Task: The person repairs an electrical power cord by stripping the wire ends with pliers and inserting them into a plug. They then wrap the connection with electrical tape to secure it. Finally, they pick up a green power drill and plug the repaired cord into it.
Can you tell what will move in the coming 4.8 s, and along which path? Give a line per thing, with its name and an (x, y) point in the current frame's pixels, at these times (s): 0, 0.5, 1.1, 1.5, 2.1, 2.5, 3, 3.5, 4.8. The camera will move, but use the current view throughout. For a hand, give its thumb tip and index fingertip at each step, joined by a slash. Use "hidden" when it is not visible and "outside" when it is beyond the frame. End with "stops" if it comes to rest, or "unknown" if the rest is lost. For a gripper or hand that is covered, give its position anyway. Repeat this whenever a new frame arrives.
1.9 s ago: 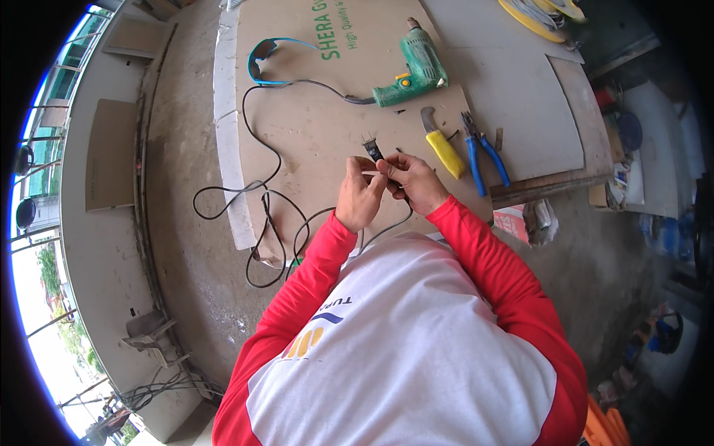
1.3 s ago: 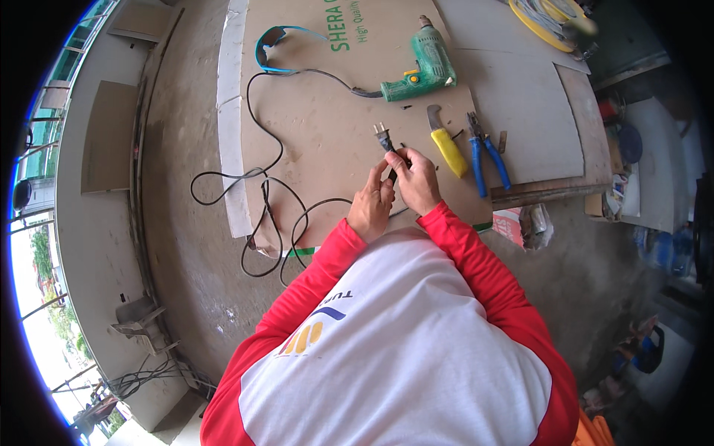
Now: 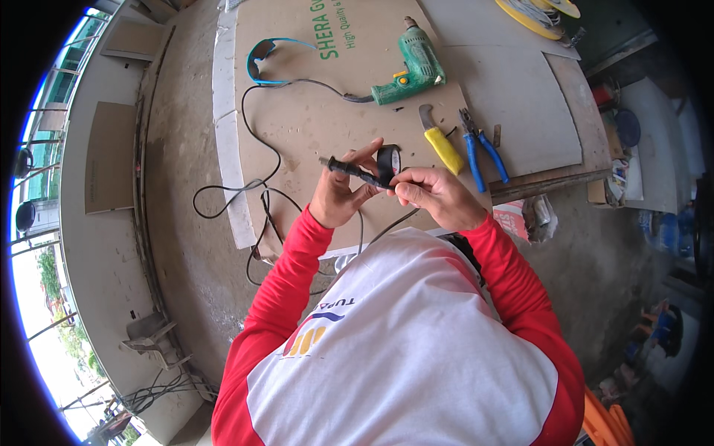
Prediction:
black power cord with plug: (340, 166) (342, 188) (345, 186) (356, 231) (386, 147) (364, 124) (363, 115) (361, 98) (364, 144)
black electrical tape roll: (388, 163) (389, 175) (389, 200) (401, 213) (393, 177) hidden hidden hidden hidden
left hand: (386, 191)/(381, 146) (372, 177)/(407, 135) (360, 220)/(373, 195) (362, 203)/(365, 200) (394, 165)/(383, 166) (377, 143)/(381, 147) (380, 133)/(383, 145) (412, 187)/(420, 184) (368, 146)/(356, 147)
right hand: (399, 189)/(391, 194) (391, 199)/(393, 205) (409, 184)/(398, 190) (422, 225)/(414, 230) (402, 166)/(397, 178) (372, 139)/(372, 144) (369, 129)/(376, 137) (370, 109)/(380, 118) (390, 168)/(392, 161)

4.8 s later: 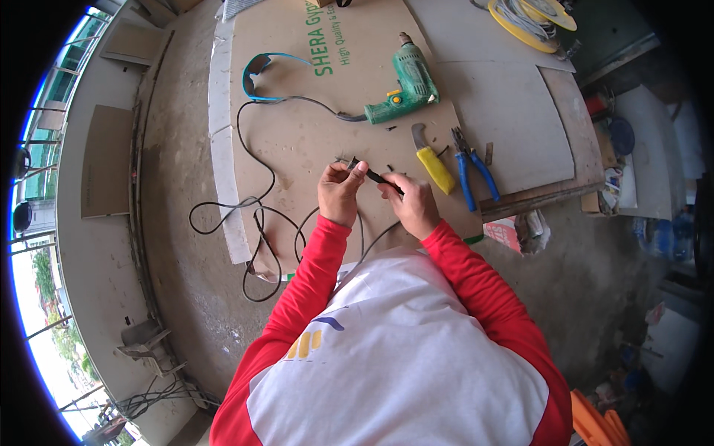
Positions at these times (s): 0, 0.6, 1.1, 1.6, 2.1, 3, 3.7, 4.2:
yellow-handled knife: (432, 164) (432, 164) (428, 157) (437, 162) (517, 270) (481, 271) (478, 259) (490, 269)
left hand: (361, 166)/(349, 167) (358, 162)/(349, 173) (347, 175)/(337, 180) (342, 186)/(337, 181) (336, 190)/(334, 187) (332, 187)/(331, 184) (335, 190)/(331, 185) (338, 189)/(335, 184)
right hand: (383, 188)/(385, 182) (408, 184)/(415, 164) (428, 181)/(439, 163) (434, 176)/(445, 163) (508, 283)/(511, 266) (467, 271)/(471, 269) (459, 262)/(461, 259) (478, 241)/(479, 247)

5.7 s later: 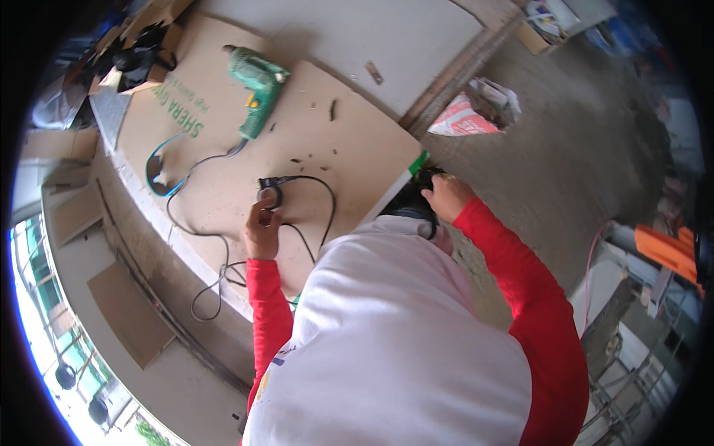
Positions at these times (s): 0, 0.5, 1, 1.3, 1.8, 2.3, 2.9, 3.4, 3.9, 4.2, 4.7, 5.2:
black power cord with plug: (269, 182) (269, 182) (262, 193) (264, 198) (277, 184) (226, 262) (218, 268) (201, 322) (260, 272) (250, 270) (261, 265) (232, 281)
black electrical tape roll: (269, 197) (264, 196) (240, 205) stops
green power drill: (261, 81) (261, 81) (261, 81) (261, 81) (261, 81) (261, 81) (261, 81) (267, 65) (286, 57) (305, 72) (313, 73) (302, 75)
left hand: (279, 213)/(272, 202) (281, 208)/(272, 199) (262, 222)/(274, 207) (262, 197)/(274, 185) (287, 175)/(299, 177) (221, 256)/(228, 243) (225, 260)/(226, 246) (202, 305)/(201, 301) (279, 272)/(243, 250) (261, 263)/(233, 258) (278, 268)/(258, 256) (245, 272)/(242, 266)
right hand: (425, 188)/(436, 193) (392, 121)/(400, 113) (296, 199)/(301, 195) (297, 192)/(302, 200) (306, 194)/(310, 184) (280, 181)/(278, 160) (301, 164)/(292, 145) (262, 80)/(277, 74) (297, 63)/(294, 66) (321, 88)/(319, 77) (327, 80)/(326, 81) (318, 87)/(319, 81)

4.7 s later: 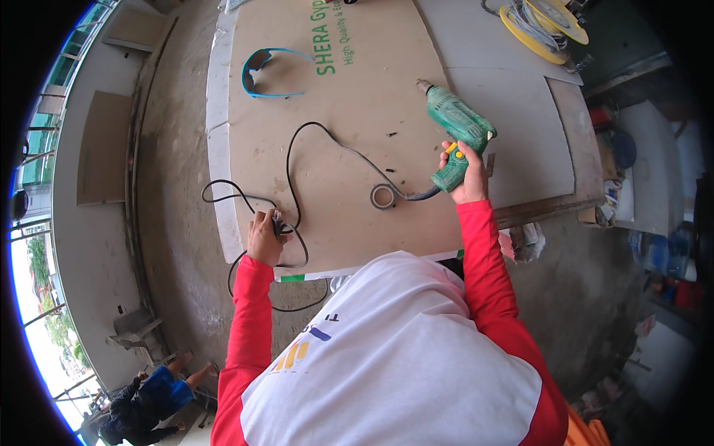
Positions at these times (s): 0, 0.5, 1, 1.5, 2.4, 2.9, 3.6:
black power cord with plug: (278, 225) (247, 220) (54, 202) outside (351, 113) (277, 134) (346, 162)
black electrical tape roll: (384, 196) (384, 196) (384, 196) (384, 196) (384, 196) (384, 196) (492, 280)
green power drill: (461, 129) (458, 126) (451, 116) (462, 118) (419, 142) (251, 227) (288, 255)
left hand: (287, 237)/(278, 214) (263, 222)/(264, 214) (71, 197)/(87, 152) unknown
right hand: (462, 142)/(456, 139) (456, 143)/(455, 137) (444, 145)/(452, 138) (467, 130)/(459, 128) (398, 213)/(428, 169) (445, 211)/(451, 199) (479, 271)/(477, 269)

